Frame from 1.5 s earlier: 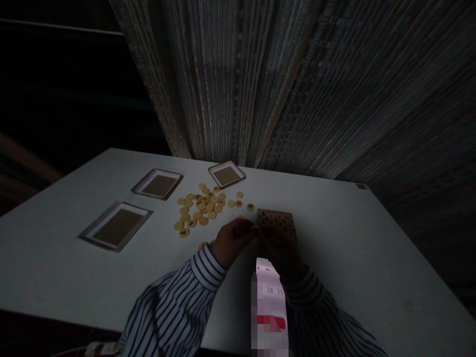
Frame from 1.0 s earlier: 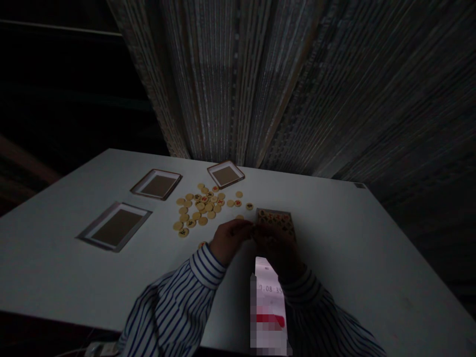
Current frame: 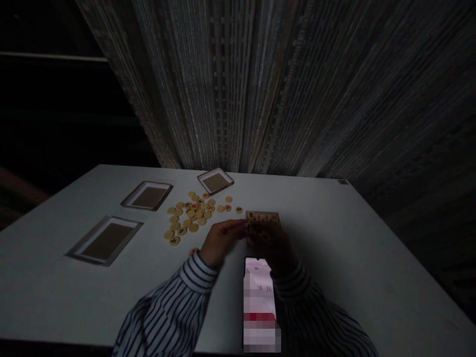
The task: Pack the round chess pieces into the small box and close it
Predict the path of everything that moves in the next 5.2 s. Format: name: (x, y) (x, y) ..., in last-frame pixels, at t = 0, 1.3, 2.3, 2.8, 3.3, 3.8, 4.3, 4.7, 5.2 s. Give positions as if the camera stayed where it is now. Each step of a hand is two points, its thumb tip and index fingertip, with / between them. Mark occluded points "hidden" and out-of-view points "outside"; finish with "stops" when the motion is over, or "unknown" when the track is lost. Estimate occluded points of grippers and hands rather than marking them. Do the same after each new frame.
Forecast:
round wooden chess piece: (248, 224) (258, 218) hidden hidden hidden hidden hidden hidden hidden
left hand: (246, 226)/(249, 222) (258, 220)/(258, 217) (247, 220)/(251, 216) (248, 223)/(250, 216) stops
right hand: (250, 234)/(249, 227) (261, 224)/(256, 216) (264, 217)/(263, 215) (263, 216)/(262, 215) stops

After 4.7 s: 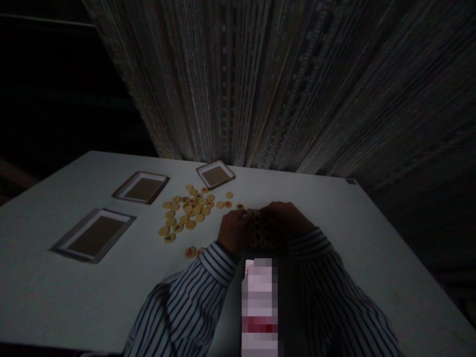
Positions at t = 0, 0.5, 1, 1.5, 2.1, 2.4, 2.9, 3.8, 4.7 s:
left hand: (250, 223)/(252, 215) (250, 223)/(253, 215) (250, 221)/(252, 214) (240, 211)/(244, 211) (237, 228)/(240, 230) (190, 235)/(194, 231) (183, 252)/(185, 242) (187, 213)/(190, 207) (178, 205)/(182, 199)
right hand: (266, 216)/(260, 213) (266, 215)/(260, 214) (268, 215)/(262, 211) (273, 203)/(268, 202) (267, 203)/(267, 205) (254, 213)/(252, 212) (213, 248)/(212, 241) (199, 212)/(200, 208) (198, 212)/(198, 209)

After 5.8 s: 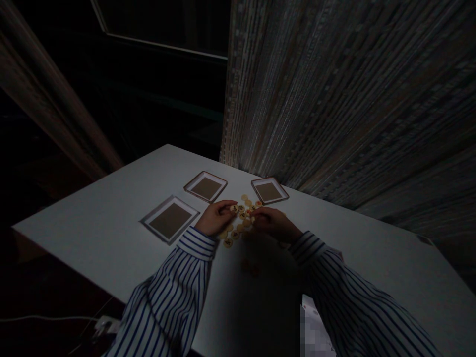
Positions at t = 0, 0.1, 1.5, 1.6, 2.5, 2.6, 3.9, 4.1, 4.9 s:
left hand: (237, 214)/(238, 206) (237, 215)/(238, 206) (237, 223)/(238, 218) (237, 222)/(239, 218) (250, 217)/(250, 218) (252, 218)/(249, 218) (235, 208)/(235, 207) stops
right hand: (256, 224)/(250, 218) (256, 224)/(251, 218) (256, 226)/(254, 220) (257, 226)/(254, 220) (254, 224)/(256, 219) (254, 224)/(256, 219) (269, 235)/(263, 229) (266, 236)/(264, 234) (251, 216)/(248, 213)

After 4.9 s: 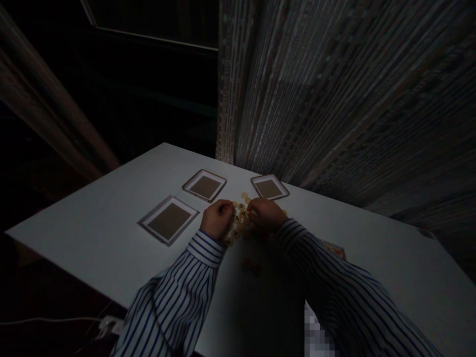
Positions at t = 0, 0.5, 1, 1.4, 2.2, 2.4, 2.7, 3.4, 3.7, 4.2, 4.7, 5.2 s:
round wooden chess piece with black character: hidden hidden hidden hidden hidden hidden (283, 208) (285, 207) (285, 207) (290, 206) (295, 212) (307, 220)
left hand: (233, 206)/(233, 206) (233, 207)/(233, 206) (233, 207)/(233, 206) (234, 208)/(235, 207) (241, 213)/(242, 210) (241, 213)/(243, 211) (241, 214)/(242, 212) (242, 214)/(243, 212) (242, 214)/(243, 212) (241, 214)/(243, 212) (242, 214)/(243, 212) (238, 210)/(237, 208)
right hand: (251, 214)/(248, 211) (265, 207)/(265, 205) (275, 210)/(274, 209) (277, 209)/(275, 209) (285, 217)/(278, 212) (284, 215)/(278, 212) (282, 210)/(279, 209) (282, 211)/(277, 205) (284, 211)/(278, 203) (289, 207)/(281, 202) (294, 211)/(289, 208) (305, 217)/(300, 214)

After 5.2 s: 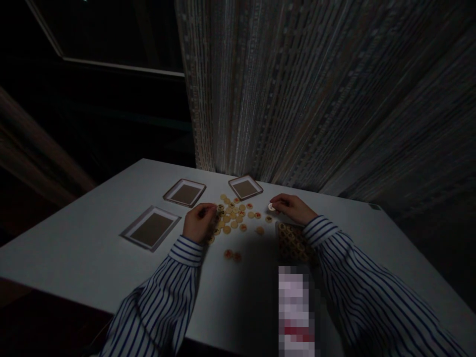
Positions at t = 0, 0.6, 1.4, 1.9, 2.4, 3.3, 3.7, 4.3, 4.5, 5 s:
round wooden chess piece with black character: (271, 207) (273, 215) (286, 223) (292, 227) (296, 223) (304, 215) (308, 216) (312, 215) (311, 213) (305, 223)
left hand: (215, 208)/(215, 207) (233, 214)/(233, 217) (288, 229)/(283, 223) (299, 229)/(289, 226) (297, 222)/(291, 223) (304, 212)/(302, 212) (308, 213)/(304, 212) (293, 214)/(292, 216) (284, 215)/(286, 219) (279, 222)/(281, 223)
right hand: (271, 205)/(269, 205) (276, 215)/(270, 212) (289, 224)/(285, 223) (296, 231)/(288, 226) (302, 227)/(292, 221) (307, 221)/(300, 214) (308, 222)/(304, 213) (314, 220)/(310, 213) (312, 218)/(308, 213) (307, 228)/(302, 224)

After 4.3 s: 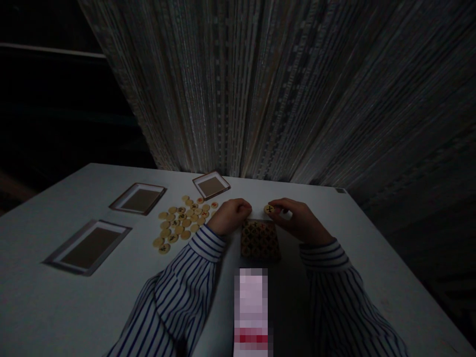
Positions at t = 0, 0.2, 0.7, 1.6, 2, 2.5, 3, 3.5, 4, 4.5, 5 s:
left hand: (251, 210)/(252, 212) (245, 212)/(248, 215) (241, 220)/(245, 220) stops
right hand: (270, 214)/(267, 207) (269, 213)/(266, 207) (270, 222)/(265, 219) (267, 226)/(265, 225) (267, 226)/(264, 226) (269, 226)/(263, 224) (269, 226)/(263, 226) (269, 227)/(263, 227) (269, 226)/(264, 227) (274, 223)/(271, 222) (275, 223)/(272, 225)

